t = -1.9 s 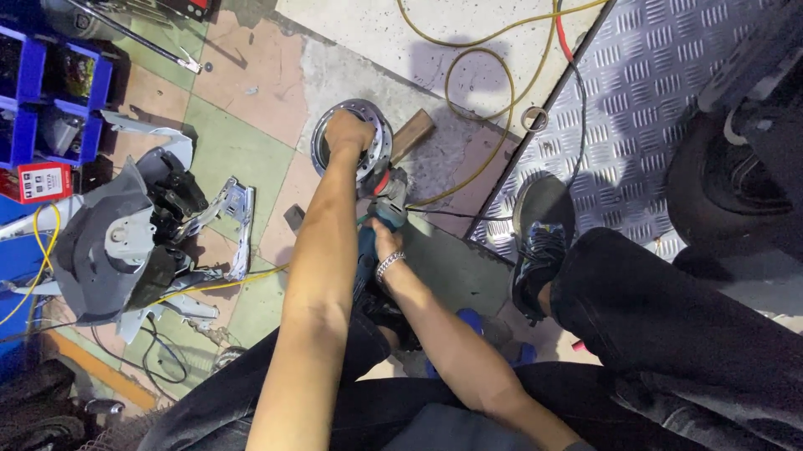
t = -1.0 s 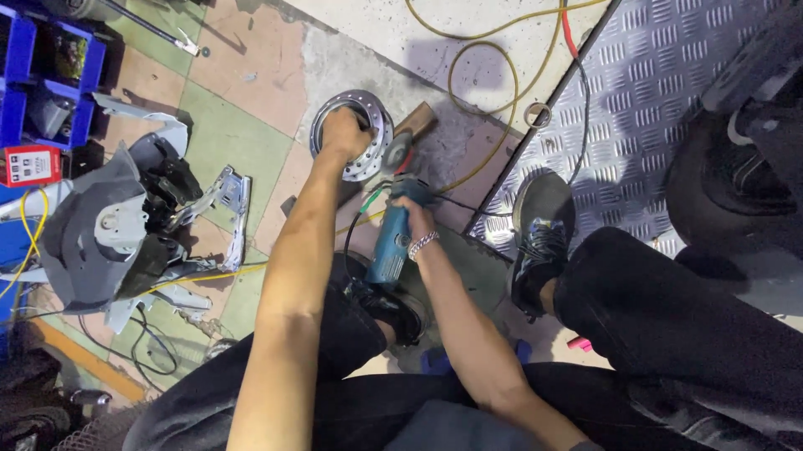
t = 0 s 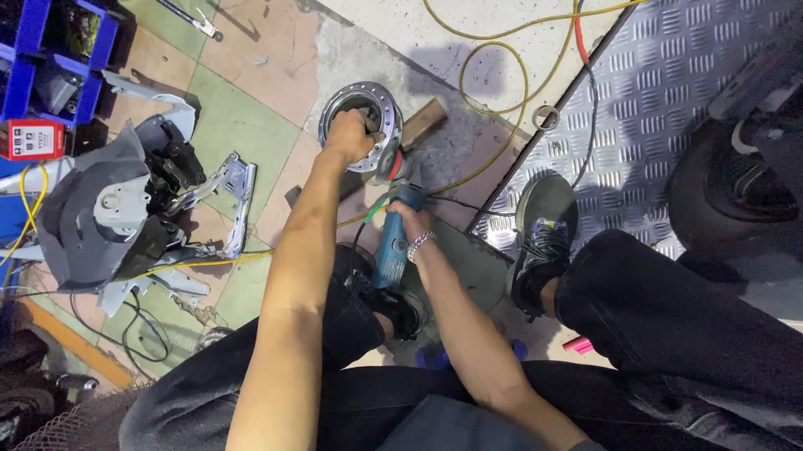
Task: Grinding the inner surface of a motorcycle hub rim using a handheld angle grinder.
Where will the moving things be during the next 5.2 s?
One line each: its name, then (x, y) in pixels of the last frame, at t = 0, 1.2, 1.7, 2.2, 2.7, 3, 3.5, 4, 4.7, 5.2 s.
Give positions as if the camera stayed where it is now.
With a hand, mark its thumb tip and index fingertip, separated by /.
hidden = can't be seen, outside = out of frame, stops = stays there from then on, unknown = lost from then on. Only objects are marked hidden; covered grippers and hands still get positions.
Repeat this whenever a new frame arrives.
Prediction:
left hand: (380, 136)/(378, 132) (363, 146)/(357, 142) (362, 145)/(357, 139) (364, 146)/(358, 140) (366, 144)/(357, 139) (368, 144)/(358, 138) (365, 144)/(357, 139) (368, 144)/(360, 138) (361, 151)/(363, 142) (367, 152)/(369, 141)
right hand: (382, 210)/(395, 211) (400, 206)/(406, 208) (395, 208)/(402, 208) (393, 207)/(407, 209) (387, 211)/(406, 212) (380, 214)/(397, 215) (389, 209)/(402, 213) (372, 225)/(388, 224) (388, 210)/(399, 214) (375, 211)/(382, 214)

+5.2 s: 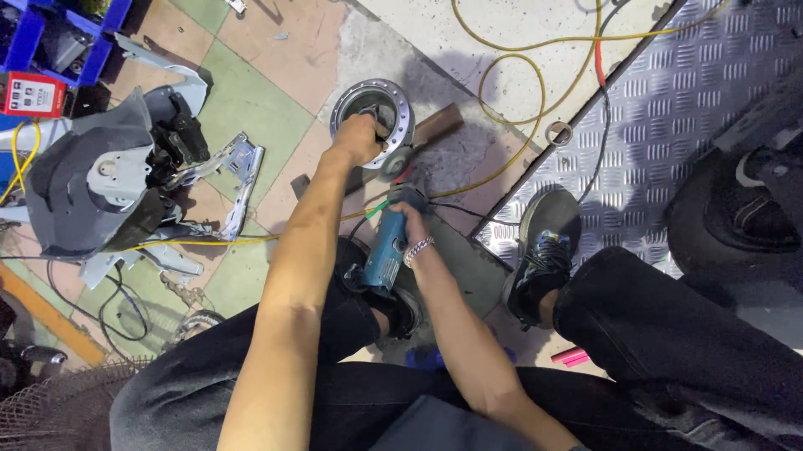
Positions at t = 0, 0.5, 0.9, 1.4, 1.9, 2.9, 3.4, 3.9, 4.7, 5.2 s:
teal angle grinder: (395, 225) (386, 221) (380, 221) (373, 226) (398, 223) (407, 226) (401, 227) (393, 229) (381, 232) (385, 225)
right hand: (383, 206)/(387, 210) (382, 196)/(389, 206) (377, 198)/(391, 212) (368, 203)/(383, 217) (392, 202)/(400, 210) (397, 211)/(409, 216) (394, 210)/(408, 216) (378, 209)/(390, 214) (373, 209)/(386, 219) (377, 200)/(389, 209)

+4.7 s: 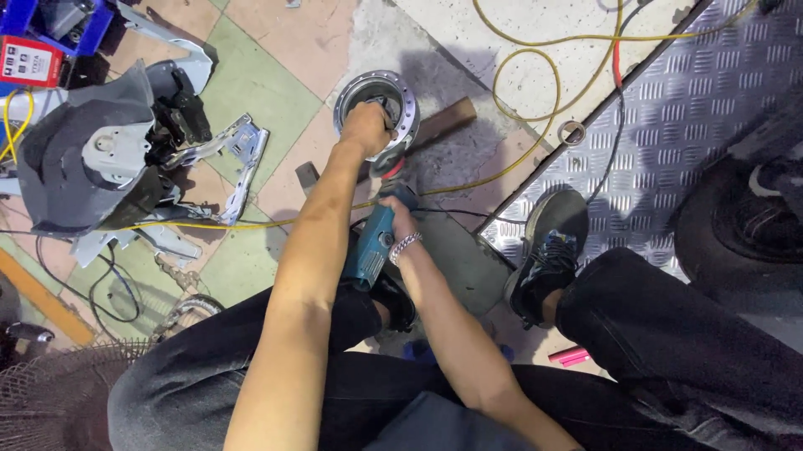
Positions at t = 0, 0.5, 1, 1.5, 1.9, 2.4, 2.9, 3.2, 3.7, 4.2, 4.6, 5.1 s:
left hand: (392, 133)/(390, 129) (393, 134)/(390, 128) (393, 135)/(390, 129) (393, 134)/(386, 129) (408, 113)/(395, 103) (403, 109)/(395, 103) (414, 114)/(400, 103) (384, 140)/(384, 135) stops
right hand: (378, 199)/(390, 210) (383, 190)/(393, 200) (380, 192)/(394, 207) (374, 185)/(389, 203) (384, 191)/(396, 205) (386, 186)/(394, 200) (383, 194)/(392, 207) (394, 190)/(398, 200) (390, 194)/(397, 204) (374, 192)/(390, 204) (374, 191)/(385, 205) (395, 192)/(398, 202)

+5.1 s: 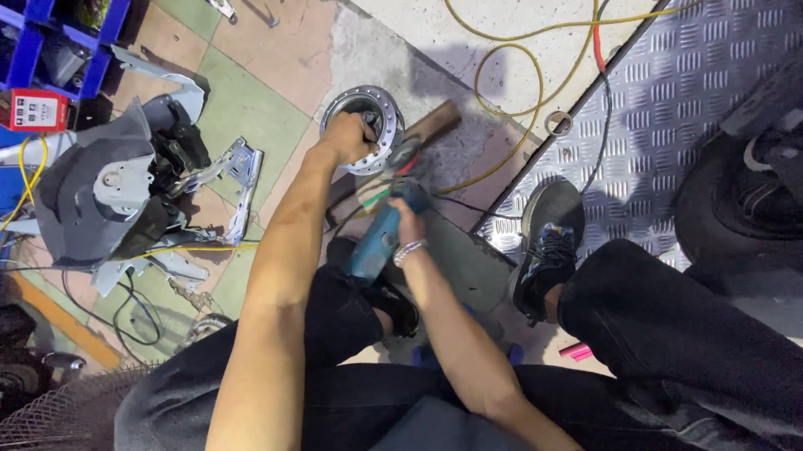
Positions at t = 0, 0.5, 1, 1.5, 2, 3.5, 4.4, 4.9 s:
silver motorcycle wheel hub: (361, 129) (359, 131) (358, 132) (359, 130) (361, 130) (360, 132) (369, 141) (375, 142)
teal angle grinder: (390, 222) (408, 217) (408, 222) (404, 228) (395, 232) (410, 219) (460, 222) (443, 220)
left hand: (375, 149)/(373, 144) (367, 155)/(372, 149) (366, 155)/(370, 149) (368, 154)/(370, 146) (369, 153)/(371, 147) (367, 153)/(370, 147) (434, 310)/(437, 299) (384, 150)/(380, 140)
right hand: (389, 200)/(395, 209) (399, 200)/(413, 207) (390, 207)/(411, 208) (381, 214)/(407, 211) (377, 218)/(395, 220) (408, 197)/(414, 202) (445, 207)/(454, 203) (448, 218)/(427, 217)

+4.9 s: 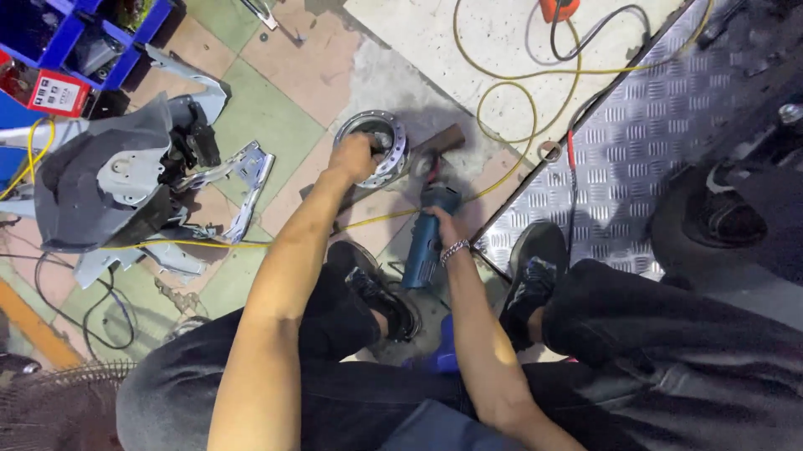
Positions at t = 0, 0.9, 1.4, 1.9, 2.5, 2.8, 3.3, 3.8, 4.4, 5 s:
teal angle grinder: (430, 225) (412, 222) (403, 223) (390, 227) (398, 231) (412, 228) (419, 226) (415, 228) (409, 233) (417, 223)
left hand: (379, 158)/(376, 149) (392, 152)/(389, 150) stops
right hand: (435, 223)/(415, 222) (399, 207)/(415, 216) (391, 204)/(408, 215) (381, 209)/(395, 220) (394, 216)/(396, 225) (403, 209)/(412, 214) (406, 209)/(422, 216) (402, 212)/(419, 219) (393, 218)/(408, 224) (406, 206)/(420, 215)

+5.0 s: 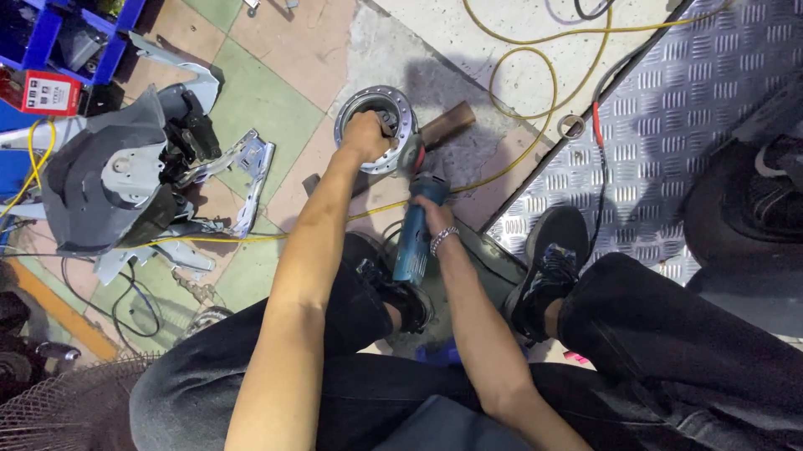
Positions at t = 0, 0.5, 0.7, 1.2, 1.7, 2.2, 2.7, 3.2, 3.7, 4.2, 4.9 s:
teal angle grinder: (420, 217) (415, 216) (408, 215) (386, 226) (376, 227) (396, 226) (415, 228) (405, 231) (399, 234) (410, 229) (400, 234)
right hand: (407, 200)/(424, 208) (399, 197)/(420, 205) (391, 198)/(413, 206) (376, 207)/(391, 218) (368, 204)/(381, 217) (392, 202)/(399, 213) (409, 211)/(421, 216) (392, 215)/(408, 219) (386, 219)/(399, 225) (398, 211)/(413, 219) (388, 216)/(402, 225)

